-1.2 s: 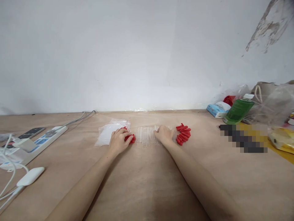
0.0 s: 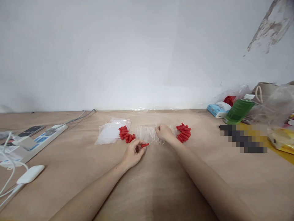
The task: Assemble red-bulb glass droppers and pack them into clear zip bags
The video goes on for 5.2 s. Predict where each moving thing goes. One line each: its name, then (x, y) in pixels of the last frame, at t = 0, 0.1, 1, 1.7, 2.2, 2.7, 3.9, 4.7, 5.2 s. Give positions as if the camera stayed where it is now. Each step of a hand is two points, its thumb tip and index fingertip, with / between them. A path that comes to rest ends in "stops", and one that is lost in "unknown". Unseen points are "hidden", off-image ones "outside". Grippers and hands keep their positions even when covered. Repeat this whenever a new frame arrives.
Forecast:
red rubber bulb: (145, 145) (145, 146) (151, 151) (151, 157) (151, 151) (158, 125) (158, 127) stops
clear glass dropper tube: (158, 127) (160, 132) (161, 152) (159, 156) (159, 151) (160, 134) hidden (159, 136) (159, 136)
clear glass dropper tube: hidden hidden hidden hidden hidden hidden hidden (153, 154) (158, 157)
left hand: (144, 147)/(145, 145) (146, 148)/(146, 147) (153, 152)/(154, 151) (155, 157)/(155, 158) (151, 153)/(153, 151) (143, 146)/(144, 140) (135, 137)/(132, 134) (130, 132)/(132, 131) (147, 153)/(149, 152)
right hand: (157, 128)/(158, 131) (159, 128)/(159, 130) (163, 154)/(158, 152) (163, 155)/(159, 156) (161, 153)/(161, 155) (162, 130)/(163, 135) (155, 132)/(156, 137) (163, 154)/(165, 153) (159, 157)/(160, 157)

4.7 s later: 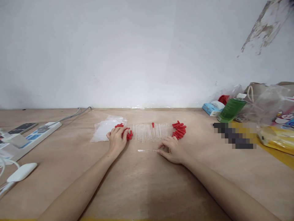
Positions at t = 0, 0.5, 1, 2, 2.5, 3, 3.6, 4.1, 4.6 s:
red rubber bulb: hidden (142, 148) (143, 144) (145, 153) (144, 147) (153, 125) (150, 124) stops
clear glass dropper tube: (148, 150) (154, 154) (154, 146) (154, 152) (154, 151) (156, 134) (151, 133) stops
left hand: (127, 130)/(129, 128) (143, 150)/(145, 149) (143, 146)/(146, 144) (147, 154)/(149, 155) (144, 148)/(146, 142) (131, 136)/(130, 133) (132, 135)/(130, 133) (128, 133)/(128, 134) (137, 139)/(136, 132)
right hand: (158, 151)/(160, 150) (155, 153)/(156, 154) (160, 148)/(155, 146) (158, 151)/(160, 156) (158, 151)/(158, 154) (157, 129)/(158, 134) (162, 128)/(163, 131) (157, 131)/(159, 134) (158, 129)/(160, 134)

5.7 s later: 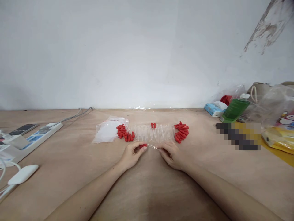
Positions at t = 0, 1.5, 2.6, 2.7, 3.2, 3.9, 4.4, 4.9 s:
red rubber bulb: (143, 145) (144, 153) (153, 123) stops
clear glass dropper tube: (155, 147) (156, 153) (155, 131) stops
red rubber bulb: hidden hidden hidden hidden hidden (130, 130) (145, 144) (144, 145)
clear glass dropper tube: hidden hidden hidden hidden hidden (162, 127) (162, 142) (156, 147)
left hand: (146, 148)/(148, 144) (149, 154)/(150, 155) (134, 138)/(131, 133) (134, 138)/(132, 133) (135, 136)/(133, 136) (130, 133)/(130, 133) (144, 148)/(146, 142) (145, 148)/(147, 143)
right hand: (161, 151)/(156, 149) (161, 152)/(159, 155) (156, 130)/(157, 136) (154, 130)/(157, 136) (161, 129)/(164, 132) (163, 128)/(164, 132) (164, 145)/(160, 143) (158, 150)/(155, 148)

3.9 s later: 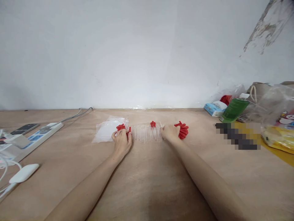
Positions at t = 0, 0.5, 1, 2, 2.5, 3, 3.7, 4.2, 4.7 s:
red rubber bulb: (130, 130) (145, 144) (144, 145) (145, 156) (160, 127) (156, 124) (158, 125) stops
clear glass dropper tube: (162, 127) (161, 142) (155, 147) (155, 155) (164, 135) (158, 131) (160, 133) stops
left hand: (129, 133)/(130, 133) (143, 147)/(146, 142) (145, 148)/(147, 142) (149, 157)/(151, 157) (135, 139)/(134, 135) (134, 139)/(134, 136) (132, 137)/(131, 138) (133, 137)/(131, 138) (133, 139)/(134, 136)
right hand: (163, 128)/(164, 132) (164, 145)/(160, 143) (158, 149)/(154, 147) (158, 153)/(156, 156) (164, 134)/(165, 139) (157, 129)/(159, 133) (161, 129)/(161, 130) (160, 132)/(160, 133) (160, 129)/(160, 131)

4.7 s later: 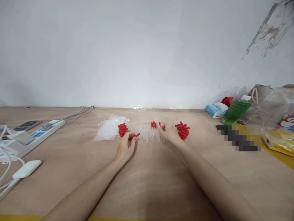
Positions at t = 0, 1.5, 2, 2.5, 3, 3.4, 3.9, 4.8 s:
red rubber bulb: (136, 136) (145, 151) (145, 152) (146, 154) (156, 127) (157, 124) stops
clear glass dropper tube: (159, 126) (156, 149) (156, 150) (155, 153) (161, 134) (159, 131) hidden hidden
left hand: (135, 137)/(136, 135) (147, 151)/(150, 152) (148, 153)/(149, 154) (149, 155)/(150, 154) (133, 136)/(132, 132) (132, 137)/(130, 135) (131, 134)/(130, 134) (132, 136)/(133, 133)
right hand: (161, 128)/(161, 131) (160, 149)/(158, 151) (160, 150)/(159, 153) (158, 152)/(158, 156) (163, 137)/(164, 141) (160, 129)/(162, 135) (153, 134)/(152, 134) (151, 135)/(152, 134)

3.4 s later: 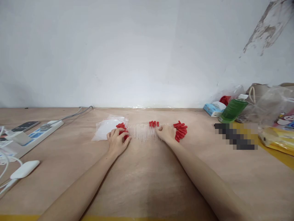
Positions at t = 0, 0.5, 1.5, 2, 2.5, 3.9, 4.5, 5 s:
red rubber bulb: hidden (127, 133) (130, 134) (137, 139) (141, 142) (144, 154) (143, 148) (155, 122)
clear glass dropper tube: hidden hidden hidden (157, 135) (154, 144) (155, 152) (153, 150) (158, 129)
left hand: (130, 137)/(129, 135) (129, 134)/(129, 134) (130, 136)/(131, 133) (137, 142)/(138, 138) (142, 144)/(144, 140) (148, 155)/(149, 156) (146, 150)/(148, 147) (132, 137)/(131, 134)
right hand: (158, 129)/(160, 134) (151, 133)/(151, 134) (149, 134)/(150, 134) (159, 134)/(158, 137) (163, 147)/(160, 148) (160, 149)/(163, 156) (157, 151)/(160, 158) (159, 126)/(160, 132)

